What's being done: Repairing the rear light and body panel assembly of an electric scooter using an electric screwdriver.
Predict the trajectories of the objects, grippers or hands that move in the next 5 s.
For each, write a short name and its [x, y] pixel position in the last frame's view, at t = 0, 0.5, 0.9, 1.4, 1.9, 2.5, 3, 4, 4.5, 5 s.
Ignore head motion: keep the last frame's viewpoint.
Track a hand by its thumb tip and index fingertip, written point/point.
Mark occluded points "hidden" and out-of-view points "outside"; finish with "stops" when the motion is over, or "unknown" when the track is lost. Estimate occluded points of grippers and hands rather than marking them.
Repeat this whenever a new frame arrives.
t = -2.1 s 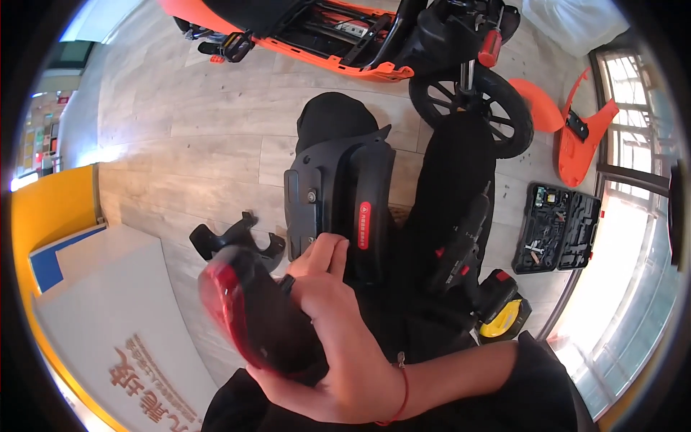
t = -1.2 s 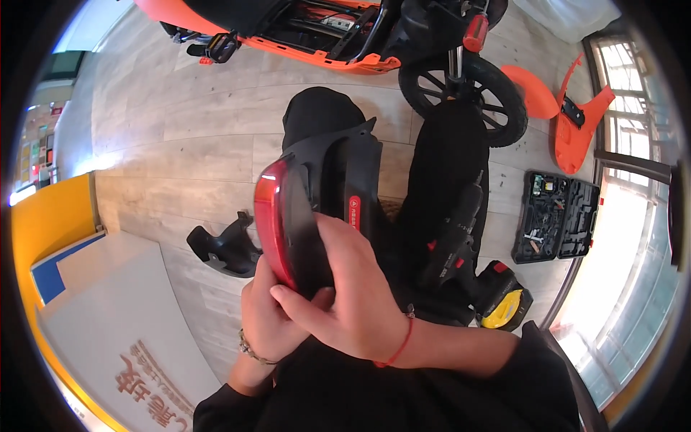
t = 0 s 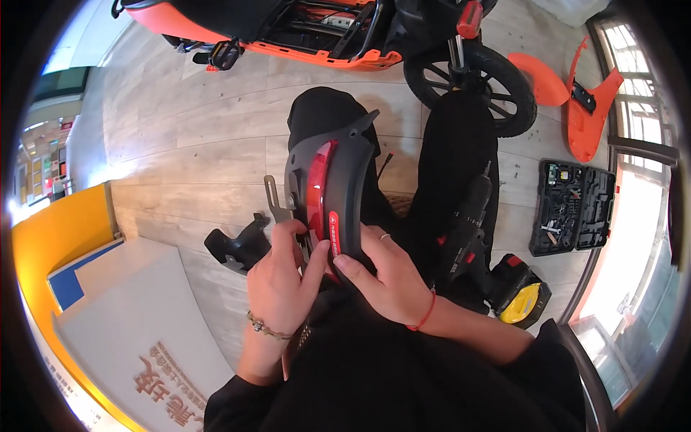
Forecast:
red tail light: [320, 203] [324, 203] [348, 203] [348, 208] [347, 207] [334, 209] [295, 210] hidden hidden hidden
black plastic rear body panel: [338, 194] [340, 200] [338, 201] [335, 205] [337, 205] [332, 200] [312, 200] [297, 228] [291, 210] [322, 207]
left hand: [318, 247]/[301, 232] [312, 229]/[303, 208] [328, 230]/[324, 213] [280, 248]/[277, 242] [324, 247]/[318, 241] [275, 263]/[282, 260] [274, 252]/[285, 268] [249, 247]/[279, 226] [254, 240]/[274, 211] [289, 243]/[311, 211]
right hand: [340, 263]/[342, 218] [341, 262]/[344, 219] [366, 240]/[360, 210] [367, 236]/[360, 211] [356, 239]/[362, 208] [332, 248]/[348, 212] [326, 277]/[337, 207] [356, 334]/[338, 289] [385, 288]/[378, 274] [358, 270]/[350, 251]

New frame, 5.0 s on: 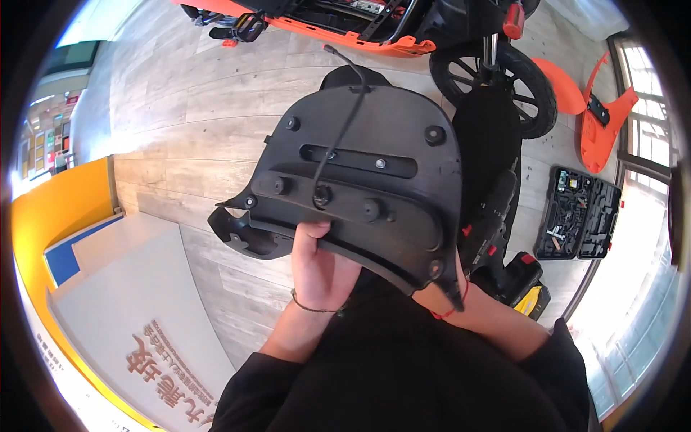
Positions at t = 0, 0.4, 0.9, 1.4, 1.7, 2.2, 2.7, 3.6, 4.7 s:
black plastic rear body panel: [354, 186] [366, 183] [311, 185] [366, 223] [368, 223] [369, 223] [370, 227] [375, 230] [378, 232]
left hand: [316, 221]/[341, 189] [332, 227]/[356, 192] [290, 233]/[300, 207] [343, 255]/[362, 226] [346, 255]/[364, 226] [346, 258]/[366, 232] [349, 258]/[367, 239] [355, 260]/[371, 246] [361, 263]/[369, 256]
right hand: [385, 255]/[379, 235] [375, 247]/[370, 229] [443, 226]/[443, 207] [410, 246]/[402, 233] [405, 251]/[400, 236] [406, 242]/[403, 230] [409, 241]/[411, 232] [404, 247]/[423, 237] [410, 245]/[428, 237]

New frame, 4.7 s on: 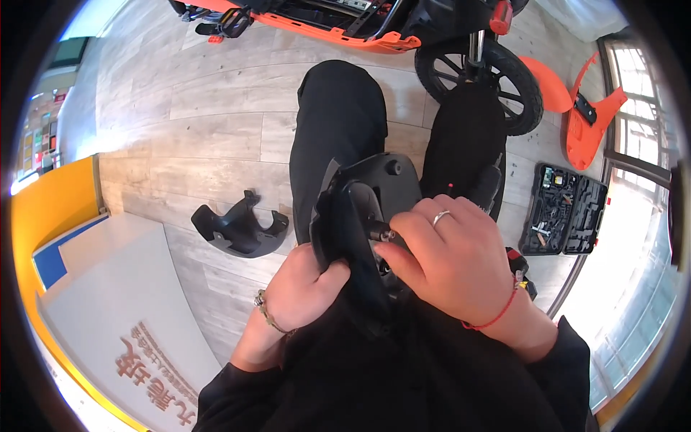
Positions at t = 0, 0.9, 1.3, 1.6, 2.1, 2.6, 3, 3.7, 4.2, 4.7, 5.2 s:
black plastic rear body panel: [360, 229] [363, 230] [367, 233] [368, 231] [332, 209] [313, 163] [337, 170] [336, 174] [291, 186] [305, 190] [309, 189]
small silver screw: [387, 234] [389, 236] [393, 237] [345, 216] [286, 189] [236, 177] [261, 182] [265, 171] [237, 189] [269, 202] [284, 201]
small silver screw: hidden hidden hidden hidden hidden hidden hidden hidden [437, 218] [392, 241] [383, 238]
left hand: [343, 260]/[351, 253] [346, 263]/[352, 256] [347, 263]/[352, 255] [348, 262]/[353, 254] [295, 230]/[315, 204] [283, 210]/[312, 181] [316, 219]/[339, 191] [312, 224]/[328, 193] [269, 238]/[277, 203] [293, 248]/[295, 209] [302, 248]/[304, 210]
right hand: [392, 242]/[410, 234] [396, 239]/[421, 243] [396, 238]/[420, 240] [396, 238]/[425, 246] [491, 211]/[492, 207] [357, 250]/[357, 234] [339, 240]/[339, 223] [375, 246]/[361, 231] [441, 224]/[432, 211] [397, 245]/[392, 233] [392, 244]/[392, 234]

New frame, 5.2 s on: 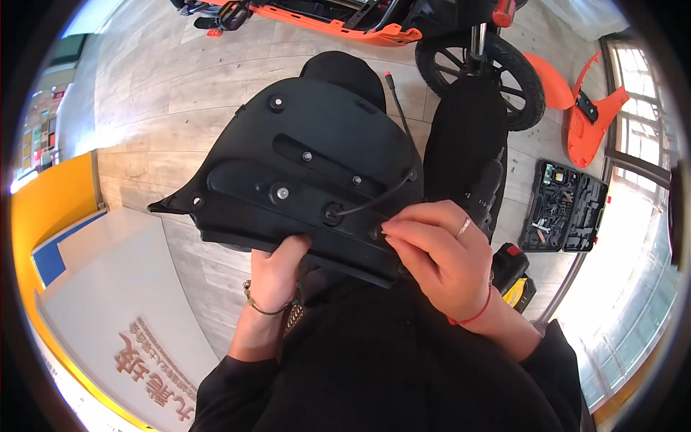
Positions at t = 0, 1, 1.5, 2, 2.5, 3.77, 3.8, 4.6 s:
black plastic rear body panel: [308, 181] [308, 179] [309, 179] [312, 179] [320, 179] [329, 187] [330, 187] [343, 188]
small silver screw: [282, 193] [292, 198] [295, 201] [308, 204] [320, 205] [338, 204] [340, 204] [357, 208]
left hand: [300, 242]/[302, 203] [301, 242]/[303, 208] [301, 241]/[303, 208] [306, 242]/[307, 211] [312, 238]/[318, 214] [317, 236]/[326, 214] [318, 236]/[327, 214] [323, 242]/[332, 209]
right hand: [392, 238]/[393, 227] [398, 242]/[402, 233] [399, 241]/[401, 233] [398, 240]/[403, 232] [395, 240]/[411, 237] [389, 247]/[411, 246] [389, 249]/[412, 248] [393, 253]/[412, 256]

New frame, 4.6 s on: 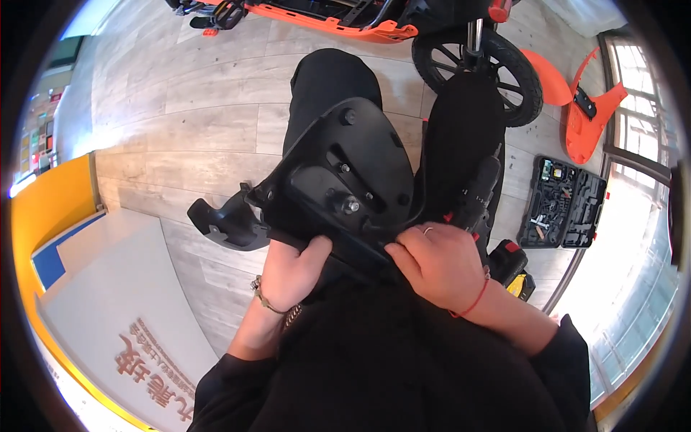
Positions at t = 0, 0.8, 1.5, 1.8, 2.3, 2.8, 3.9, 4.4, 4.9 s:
black plastic rear body panel: [339, 186] [349, 192] [338, 187] [354, 176] [355, 175] [358, 168] [365, 170] stops
cordless electric screwdriver: [473, 205] [473, 205] [473, 205] [473, 205] [473, 205] [467, 216] [575, 250] [479, 283] [461, 287]
small silver screw: [353, 205] [361, 212] [353, 203] [375, 155] [363, 137] [367, 130] [384, 137] [391, 141] [393, 141]
small silver screw: hidden hidden hidden hidden [354, 223] [355, 215] [361, 219] [371, 222] [371, 222]
left hand: [319, 240]/[328, 207] [323, 241]/[331, 207] [317, 231]/[324, 207] [323, 226]/[324, 193] [317, 217]/[325, 186] [318, 211]/[330, 182] [320, 208]/[332, 176] [328, 214]/[343, 185] [330, 212]/[344, 183]
right hand: [389, 250]/[409, 253] [392, 257]/[406, 257] [382, 248]/[396, 257] [371, 230]/[375, 260] [481, 239]/[494, 215] [463, 255]/[488, 208] [542, 319]/[517, 252] [480, 320]/[477, 299] [466, 320]/[467, 304]

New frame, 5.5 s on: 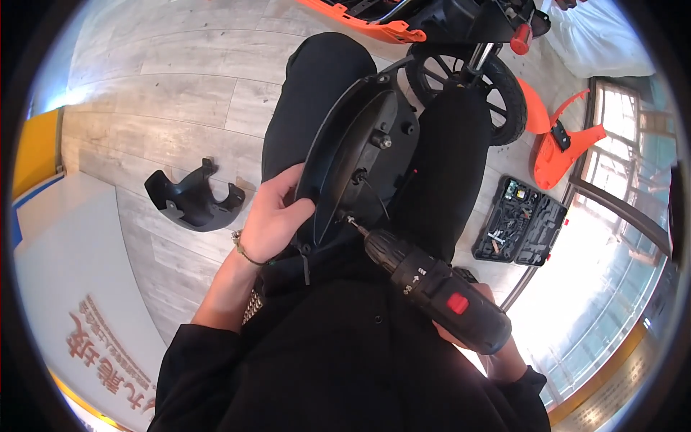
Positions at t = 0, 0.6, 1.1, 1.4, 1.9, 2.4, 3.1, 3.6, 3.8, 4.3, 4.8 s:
cordless electric screwdriver: [438, 291] [431, 295] [421, 298] [421, 297] [419, 295] [417, 294] [415, 296] [416, 299] [424, 311] [471, 261] [468, 259]
small silver screw: [387, 143] [382, 141] [380, 146] [380, 146] [380, 146] [379, 147] [382, 149] [391, 152] [387, 149] [382, 160] [382, 161]
right hand: [434, 318]/[436, 304] [432, 321]/[429, 293] [422, 324]/[426, 297] [422, 321]/[428, 298] [423, 320]/[428, 294] [422, 316]/[425, 288] [423, 317]/[426, 289] [436, 314]/[436, 279] [447, 323]/[445, 286] [453, 305]/[461, 278] [445, 306]/[458, 266]

